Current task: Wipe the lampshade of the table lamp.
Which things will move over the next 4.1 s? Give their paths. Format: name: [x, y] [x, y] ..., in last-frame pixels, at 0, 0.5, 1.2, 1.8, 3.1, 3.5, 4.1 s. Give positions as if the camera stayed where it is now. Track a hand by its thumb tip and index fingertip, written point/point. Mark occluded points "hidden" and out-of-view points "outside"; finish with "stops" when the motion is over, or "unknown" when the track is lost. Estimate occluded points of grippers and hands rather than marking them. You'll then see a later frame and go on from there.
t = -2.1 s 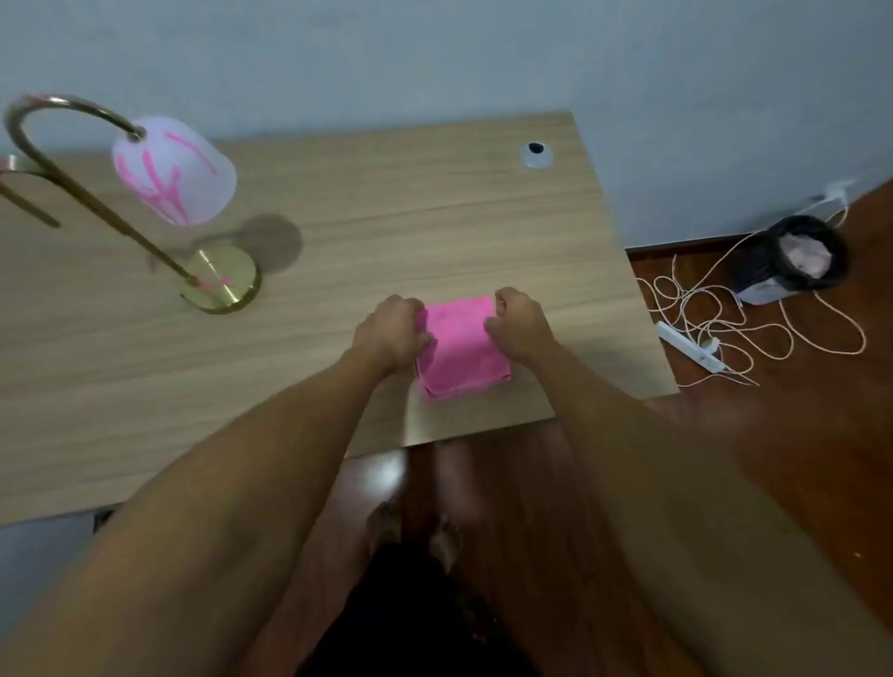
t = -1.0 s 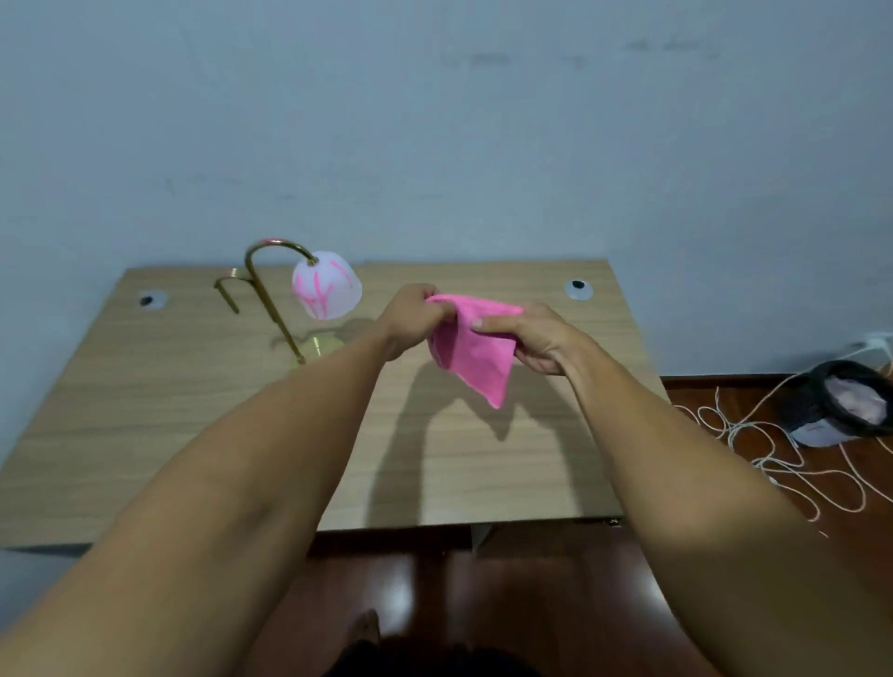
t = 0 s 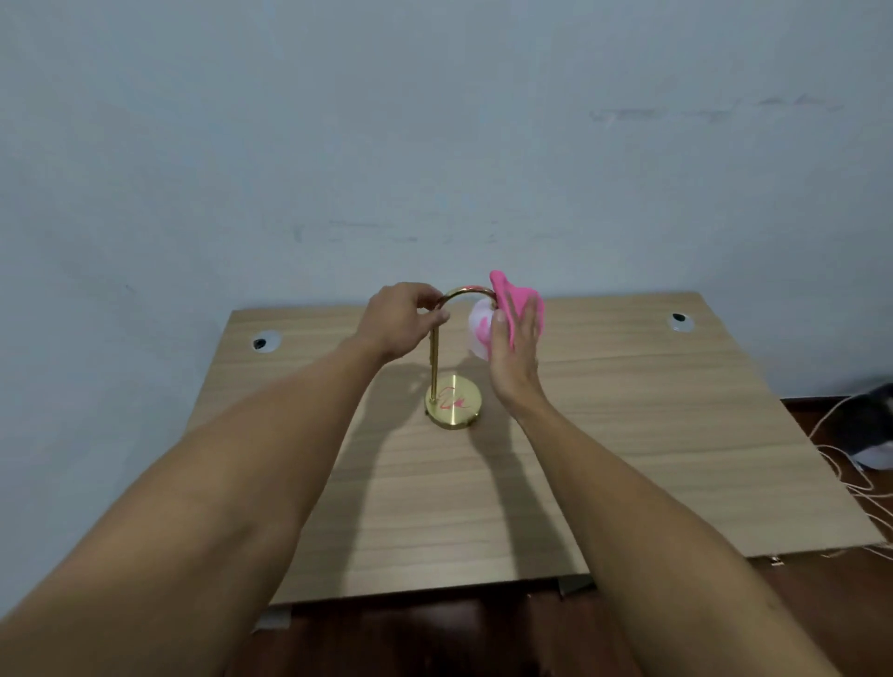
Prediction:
pink cloth: [518, 307] [513, 308] [501, 302] [515, 322] [494, 323] [497, 363] [538, 323]
right hand: [501, 309]/[504, 280] [498, 315]/[512, 288] [495, 303]/[516, 280] [484, 343]/[512, 310] [471, 354]/[464, 310] [507, 404]/[483, 366] [536, 321]/[538, 302]

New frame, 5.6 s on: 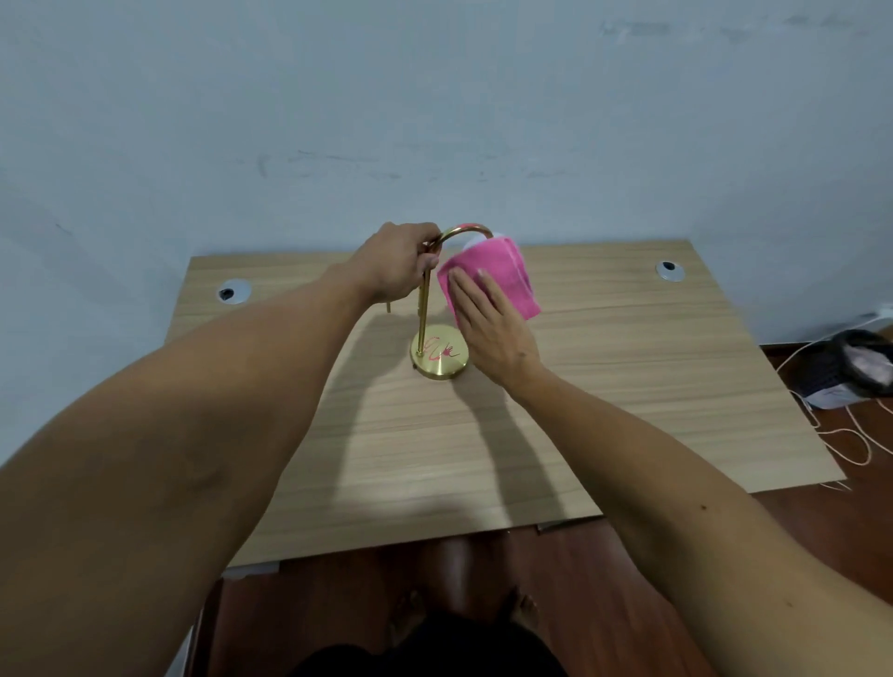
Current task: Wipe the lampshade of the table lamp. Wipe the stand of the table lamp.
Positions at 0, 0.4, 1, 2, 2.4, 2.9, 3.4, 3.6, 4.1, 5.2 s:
pink cloth: [491, 279] [492, 282] [544, 302] [500, 273] [504, 306] [537, 335] [508, 296] [497, 354] [483, 251] [467, 244]
right hand: [466, 327]/[451, 282] [475, 326]/[455, 285] [560, 291]/[553, 279] [466, 290]/[464, 252] [477, 339]/[463, 302] [557, 313]/[549, 306] [485, 321]/[526, 282] [545, 315]/[525, 316] [453, 258]/[452, 212] [449, 282]/[463, 225]

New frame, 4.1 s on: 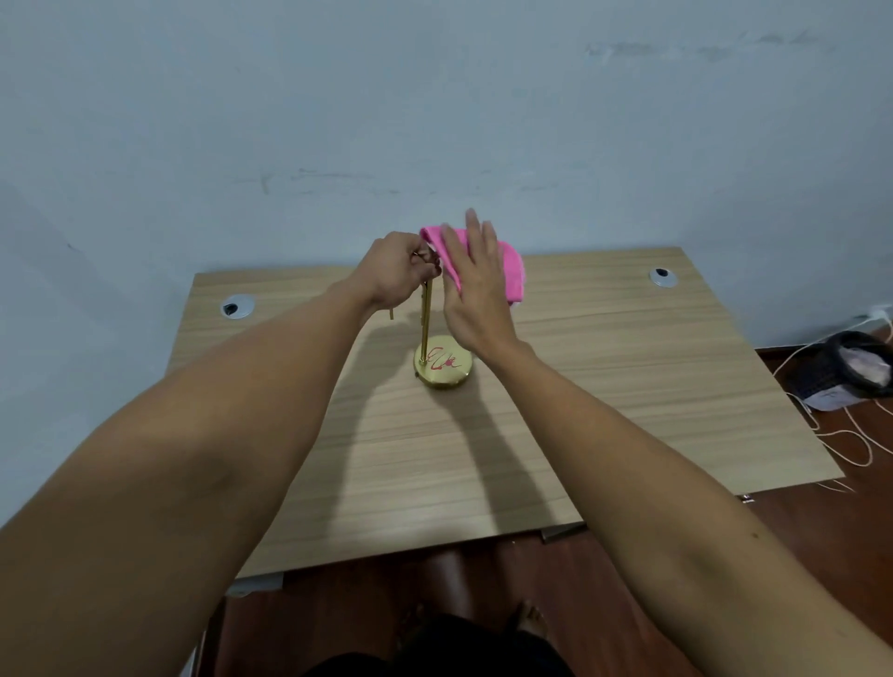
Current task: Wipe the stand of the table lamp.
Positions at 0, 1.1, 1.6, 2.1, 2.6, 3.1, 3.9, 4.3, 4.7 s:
pink cloth: [477, 261] [462, 255] [467, 263] [462, 263] [459, 265] [464, 267] [457, 259] [446, 280] [478, 260]
left hand: [430, 270]/[423, 276] [426, 276]/[425, 278] [428, 276]/[420, 277] [432, 277]/[425, 275] [437, 278]/[429, 277] [420, 303]/[404, 276] [416, 316]/[413, 319] stops
right hand: [449, 269]/[447, 225] [445, 292]/[458, 237] [462, 277]/[486, 236] [464, 277]/[460, 241] [472, 272]/[462, 248] [482, 266]/[468, 235] [475, 260]/[464, 232] [459, 305]/[442, 275] [511, 259]/[484, 230]

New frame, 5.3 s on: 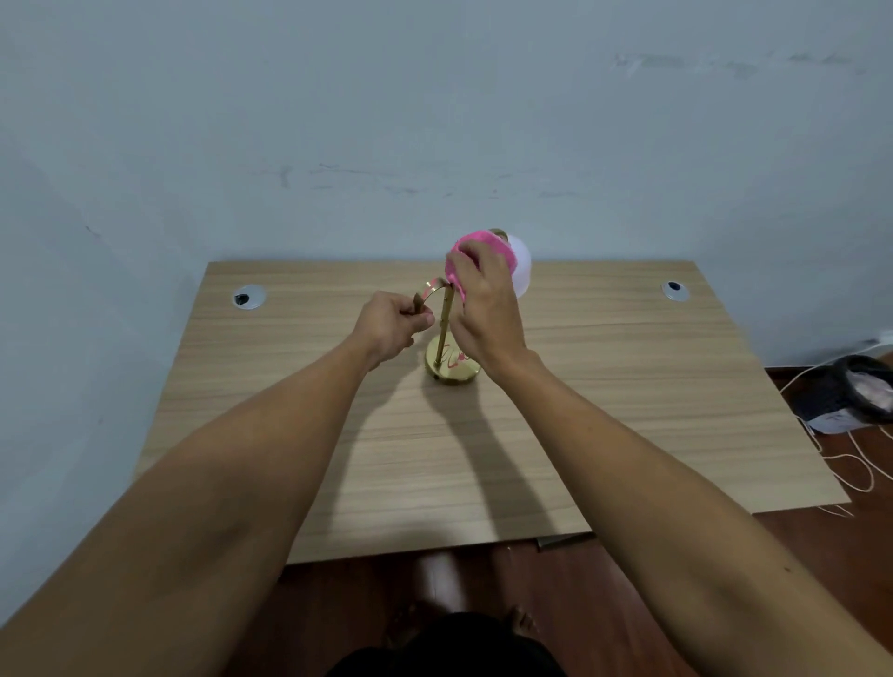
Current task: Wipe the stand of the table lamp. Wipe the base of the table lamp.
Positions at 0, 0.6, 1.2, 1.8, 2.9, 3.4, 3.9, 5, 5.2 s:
pink cloth: [481, 255] [449, 284] [449, 286] [444, 291] [442, 303] [509, 361] [495, 336] [478, 330] [477, 343]
left hand: [430, 320]/[427, 324] [418, 332]/[428, 334] [430, 327]/[432, 330] [429, 330]/[432, 336] [432, 334]/[435, 334] [432, 350]/[419, 333] [466, 391]/[437, 351] [465, 388]/[441, 330] [478, 382]/[436, 340]
right hand: [472, 288]/[457, 269] [450, 332]/[424, 291] [457, 311]/[439, 284] [458, 314]/[432, 296] [466, 321]/[445, 311] [527, 349]/[499, 338] [507, 338]/[490, 320] [488, 343]/[481, 334] [477, 360]/[470, 331]

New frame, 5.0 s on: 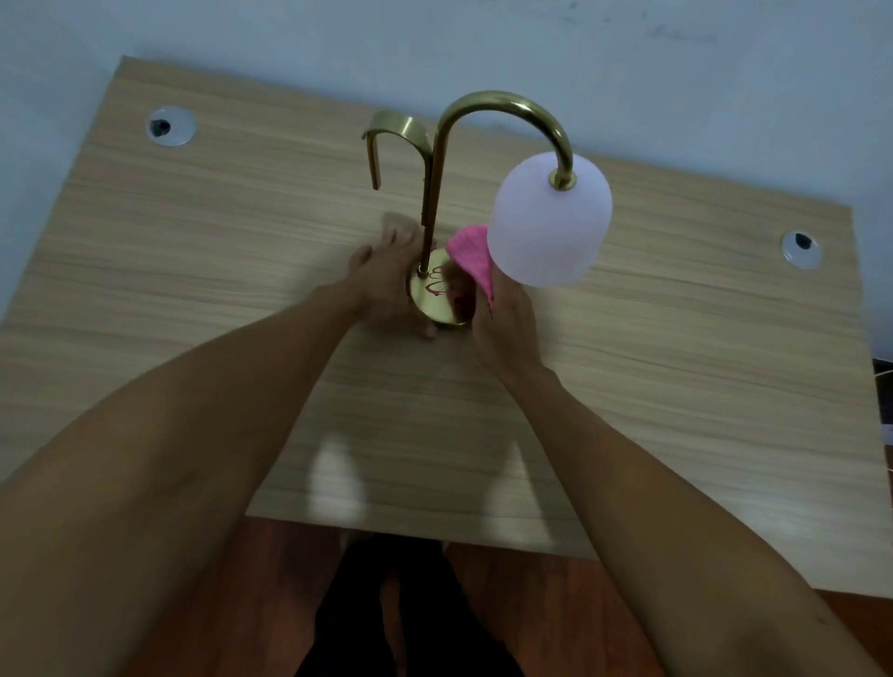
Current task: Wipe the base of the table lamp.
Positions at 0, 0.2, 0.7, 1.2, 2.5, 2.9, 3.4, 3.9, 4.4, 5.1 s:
pink cloth: [474, 257] [471, 274] [470, 269] [482, 272] [471, 271] [453, 276] [475, 272] [473, 271] [454, 276] [465, 271]
left hand: [438, 333]/[431, 238] [455, 332]/[420, 252] stops
right hand: [483, 282]/[480, 263] [464, 298]/[466, 253] [471, 306]/[444, 272] [491, 317]/[459, 281] [466, 312]/[441, 285] [438, 314]/[420, 289] [477, 315]/[452, 281] [484, 310]/[460, 275] [450, 308]/[430, 285] [456, 307]/[431, 286]

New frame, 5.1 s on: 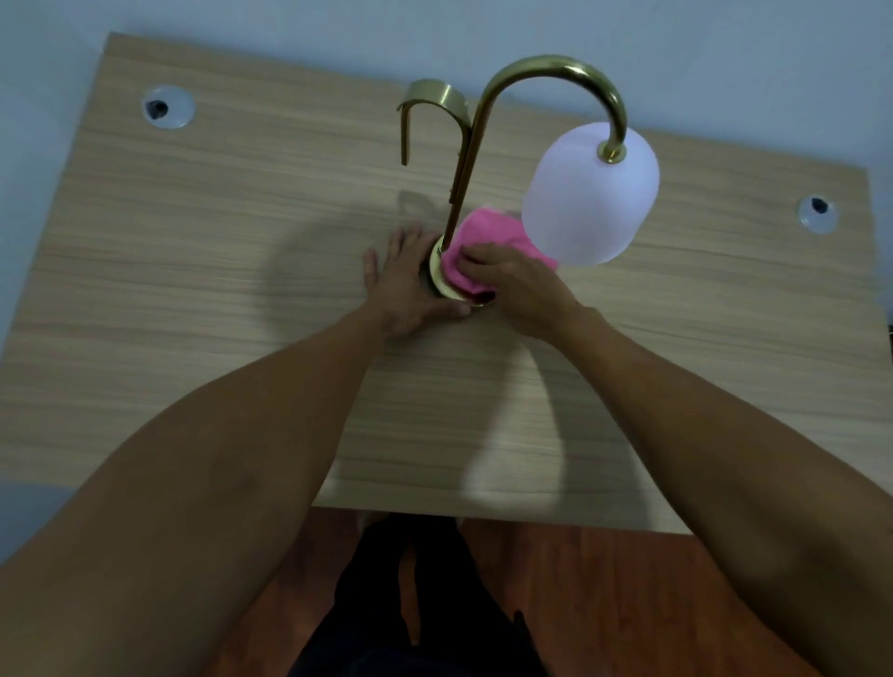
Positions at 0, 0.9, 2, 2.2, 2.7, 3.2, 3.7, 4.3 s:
pink cloth: [488, 247] [472, 260] [482, 261] [496, 265] [494, 264] [497, 268] [500, 254] [505, 288]
left hand: [468, 308]/[435, 228] [466, 308]/[430, 232] [467, 223]/[467, 222] [474, 211]/[466, 227] [473, 210]/[461, 227] [475, 207]/[462, 219] [485, 177]/[475, 195] [478, 179]/[467, 197]
right hand: [481, 284]/[455, 264] [457, 304]/[439, 262] [478, 297]/[454, 286] [477, 296]/[460, 280] [491, 291]/[460, 277] [495, 295]/[463, 278] [524, 270]/[500, 281] [492, 312]/[471, 273]

